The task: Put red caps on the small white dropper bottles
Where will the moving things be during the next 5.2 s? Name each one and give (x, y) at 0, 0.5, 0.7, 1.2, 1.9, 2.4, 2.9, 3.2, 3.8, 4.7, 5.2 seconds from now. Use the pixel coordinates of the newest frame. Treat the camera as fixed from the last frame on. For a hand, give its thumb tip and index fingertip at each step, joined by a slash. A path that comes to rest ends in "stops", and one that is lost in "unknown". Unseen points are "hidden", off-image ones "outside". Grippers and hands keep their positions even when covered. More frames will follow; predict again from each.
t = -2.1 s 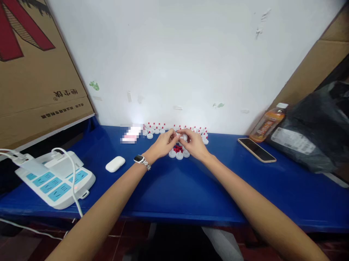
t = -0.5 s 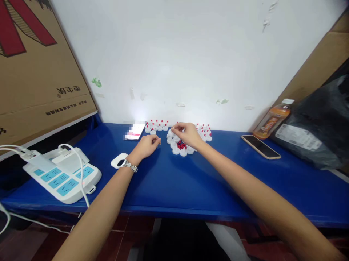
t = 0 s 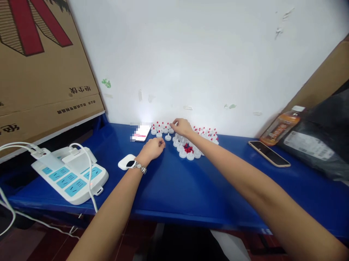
small white dropper bottle top: hidden (178, 125) (184, 131) (197, 139) (199, 135) (177, 131) hidden hidden hidden hidden hidden
small white dropper bottle top: hidden hidden hidden hidden hidden hidden hidden (168, 129) (183, 121) (195, 135) (193, 136)
left hand: (163, 145)/(165, 148) (168, 137)/(167, 142) (178, 134)/(176, 137) (195, 133)/(191, 141) (192, 140)/(190, 141) (167, 139)/(166, 143) (170, 143)/(170, 141) (166, 141)/(168, 140) (170, 135)/(169, 138) (192, 131)/(190, 138) (189, 128)/(189, 138)
right hand: (171, 125)/(173, 126) (175, 124)/(175, 125) (182, 132)/(180, 131) (194, 140)/(190, 135) (197, 133)/(197, 134) (178, 128)/(177, 130) (171, 131)/(171, 132) (167, 128)/(168, 127) (183, 119)/(180, 120) (195, 136)/(189, 134) (194, 134)/(189, 134)

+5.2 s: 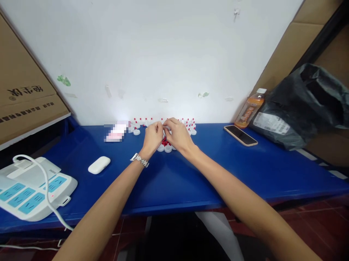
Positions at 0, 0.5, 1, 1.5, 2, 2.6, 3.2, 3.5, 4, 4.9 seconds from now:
small white dropper bottle top: (166, 130) (174, 127) (179, 124) (163, 124) hidden hidden hidden hidden hidden hidden
small white dropper bottle top: hidden hidden hidden hidden hidden (151, 122) (162, 129) (168, 131) (178, 126) (225, 131)
left hand: (161, 122)/(162, 132) (152, 120)/(152, 131) (166, 134)/(165, 134) (154, 135)/(153, 140) (146, 137)/(145, 142) (146, 136)/(145, 142) (156, 131)/(156, 137) (165, 125)/(163, 133) (152, 117)/(152, 130) (194, 138)/(194, 140)
right hand: (166, 127)/(161, 128) (172, 126)/(169, 126) (176, 123)/(177, 123) (163, 120)/(161, 122) (154, 121)/(155, 121) (151, 124)/(150, 123) (161, 133)/(161, 129) (166, 133)/(163, 131) (177, 124)/(172, 125) (215, 137)/(211, 135)

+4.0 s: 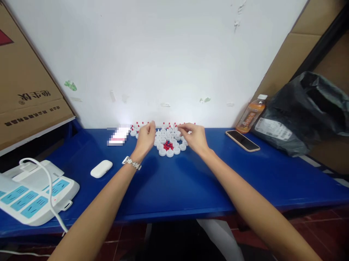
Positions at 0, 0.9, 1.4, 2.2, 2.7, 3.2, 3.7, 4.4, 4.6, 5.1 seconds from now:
small white dropper bottle top: (182, 130) (228, 136) (219, 134) (199, 142) (197, 144) (195, 138) (203, 146) (199, 146) (197, 146) (189, 139)
left hand: (156, 121)/(155, 134) (198, 142)/(197, 145) (218, 149)/(218, 150) (200, 146)/(202, 140) (196, 143)/(197, 144) (181, 137)/(180, 139) (201, 155)/(200, 151) (196, 146)/(197, 147) (192, 138)/(192, 139) (168, 137)/(168, 139)
right hand: (180, 129)/(176, 129) (218, 142)/(214, 140) (220, 136)/(221, 131) (200, 143)/(200, 147) (194, 148)/(193, 143) (192, 140)/(191, 143) (202, 149)/(199, 147) (196, 148)/(194, 145) (196, 145)/(195, 146) (189, 141)/(186, 138)

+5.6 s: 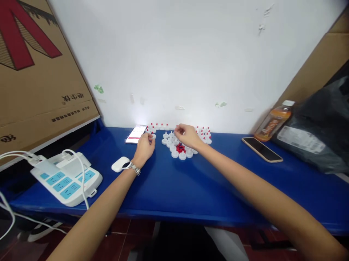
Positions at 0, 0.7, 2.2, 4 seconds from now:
small white dropper bottle top: (152, 136) (178, 129) (200, 131) hidden
left hand: (154, 139)/(153, 137) (180, 129)/(178, 132) (188, 140)/(184, 143) (166, 136)/(165, 141)
right hand: (177, 133)/(175, 134) (178, 129)/(176, 127) (199, 130)/(196, 131) (168, 125)/(169, 123)

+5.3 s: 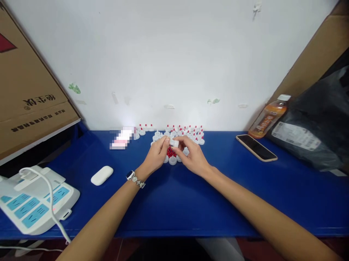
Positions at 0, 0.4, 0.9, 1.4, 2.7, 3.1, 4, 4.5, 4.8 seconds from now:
small white dropper bottle top: (174, 143) (187, 138) (176, 139) (160, 129) hidden hidden hidden hidden hidden
small white dropper bottle top: hidden hidden hidden hidden (150, 129) (159, 131) (173, 144) stops
left hand: (170, 139)/(167, 148) (173, 146)/(171, 148) (163, 142)/(161, 148) (158, 143)/(156, 148) (142, 135)/(144, 139) (150, 133)/(151, 134) (168, 143)/(168, 149) (170, 136)/(164, 149) (173, 134)/(165, 148)
right hand: (175, 148)/(173, 142) (186, 140)/(185, 135) (173, 140)/(171, 140) (161, 126)/(159, 128) (151, 127)/(152, 124) (154, 131)/(154, 132) (173, 149)/(173, 142) stops

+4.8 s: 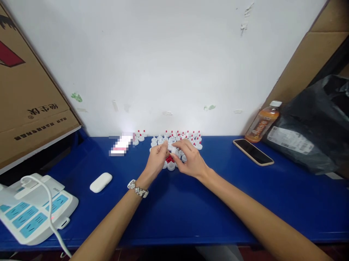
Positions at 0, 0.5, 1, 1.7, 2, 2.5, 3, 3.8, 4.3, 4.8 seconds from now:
small white dropper bottle top: (172, 148) (183, 144) (175, 145) (144, 141) (146, 142) (149, 143) (149, 143) hidden hidden hidden
small white dropper bottle top: hidden hidden hidden hidden hidden (143, 135) (145, 131) (177, 149) (174, 148) (177, 148)
left hand: (170, 140)/(163, 154) (170, 148)/(168, 150) (169, 151)/(170, 149) (145, 147)/(142, 144) (143, 149)/(141, 153) (145, 154)/(143, 157) (144, 151)/(142, 156) (173, 144)/(170, 152) (165, 137)/(162, 149) (172, 145)/(171, 152)
right hand: (173, 155)/(171, 148) (183, 145)/(180, 139) (172, 146)/(173, 143) (146, 139)/(146, 140) (147, 140)/(146, 141) (145, 138)/(147, 136) (142, 131)/(142, 131) (174, 153)/(172, 146) (175, 151)/(170, 145) (175, 153)/(175, 145)

